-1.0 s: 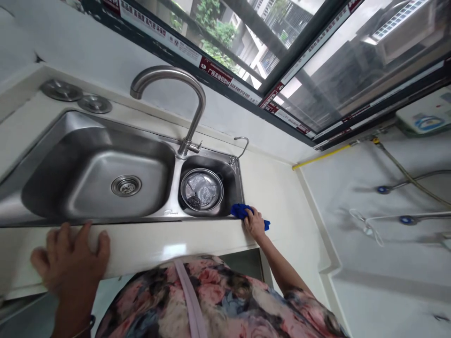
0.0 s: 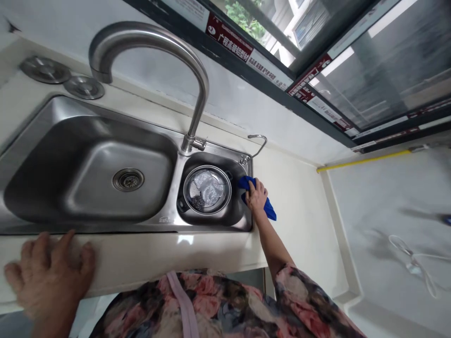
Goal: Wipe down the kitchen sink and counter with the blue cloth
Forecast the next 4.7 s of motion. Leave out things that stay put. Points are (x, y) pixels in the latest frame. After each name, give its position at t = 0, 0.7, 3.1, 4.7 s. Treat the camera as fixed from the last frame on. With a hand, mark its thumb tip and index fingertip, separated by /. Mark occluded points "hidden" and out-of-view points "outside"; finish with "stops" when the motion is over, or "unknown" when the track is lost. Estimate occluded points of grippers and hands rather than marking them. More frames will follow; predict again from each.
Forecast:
blue cloth: (256, 195) (259, 168) (261, 166) (258, 215)
right hand: (248, 190)/(249, 181) (251, 156)/(255, 154) (253, 154)/(253, 149) (251, 202)/(255, 194)

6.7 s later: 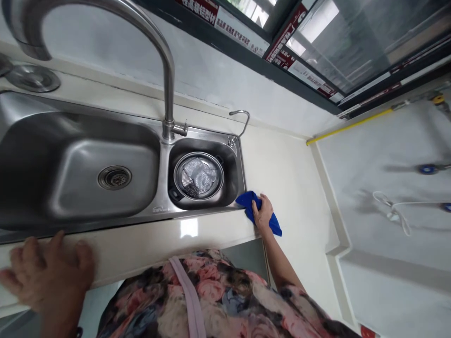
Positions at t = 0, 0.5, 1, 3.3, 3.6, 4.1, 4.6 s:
blue cloth: (258, 210) (263, 184) (270, 220) outside (317, 266) (287, 218) (286, 250)
right hand: (256, 200)/(257, 197) (260, 175)/(263, 172) (269, 210)/(272, 207) outside (324, 257)/(326, 262) (284, 207)/(291, 205) (284, 238)/(291, 234)

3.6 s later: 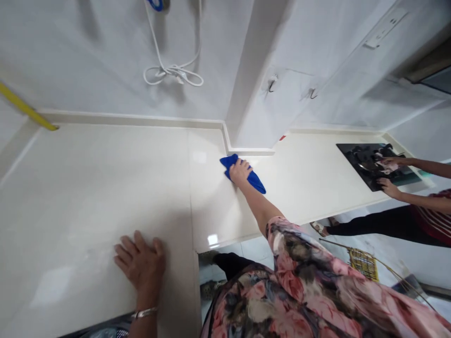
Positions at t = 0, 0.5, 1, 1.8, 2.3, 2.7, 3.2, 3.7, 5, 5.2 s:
blue cloth: (241, 173) (189, 216) (224, 224) (288, 213) (243, 226) (294, 214) (262, 224) (234, 227) stops
left hand: (156, 240)/(135, 231) (151, 241)/(135, 232) (160, 254)/(143, 243) (167, 266)/(150, 254) (168, 265)/(150, 253) (168, 264)/(151, 252) (172, 273)/(156, 260) (190, 315)/(179, 296) (207, 274)/(197, 252) (206, 266)/(195, 246)
right hand: (234, 165)/(239, 161) (174, 224)/(172, 208) (211, 228)/(208, 214) (287, 210)/(286, 202) (240, 226)/(236, 215) (294, 214)/(293, 205) (258, 220)/(259, 210) (226, 226)/(226, 214) stops

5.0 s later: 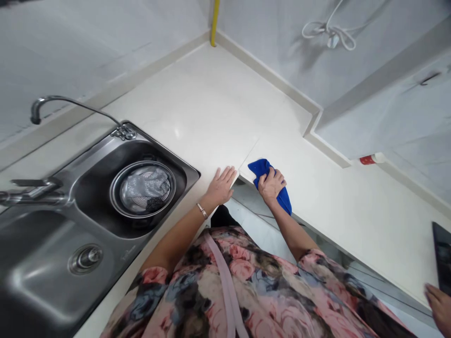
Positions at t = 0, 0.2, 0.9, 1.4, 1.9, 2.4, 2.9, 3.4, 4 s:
blue cloth: (271, 183) (269, 183) (266, 170) (237, 174) (202, 210) (208, 223) (183, 252) (220, 208) (195, 253)
left hand: (232, 189)/(236, 171) (234, 185)/(236, 168) (103, 296)/(82, 286) outside outside (105, 324)/outside outside/(69, 337) outside/(74, 335) (93, 334)/(79, 331)
right hand: (265, 175)/(269, 168) (265, 176)/(269, 168) (261, 163)/(265, 156) (227, 171)/(227, 160) (193, 215)/(186, 203) (198, 239)/(203, 232) (171, 271)/(176, 264) (208, 213)/(200, 206) (181, 266)/(179, 261)

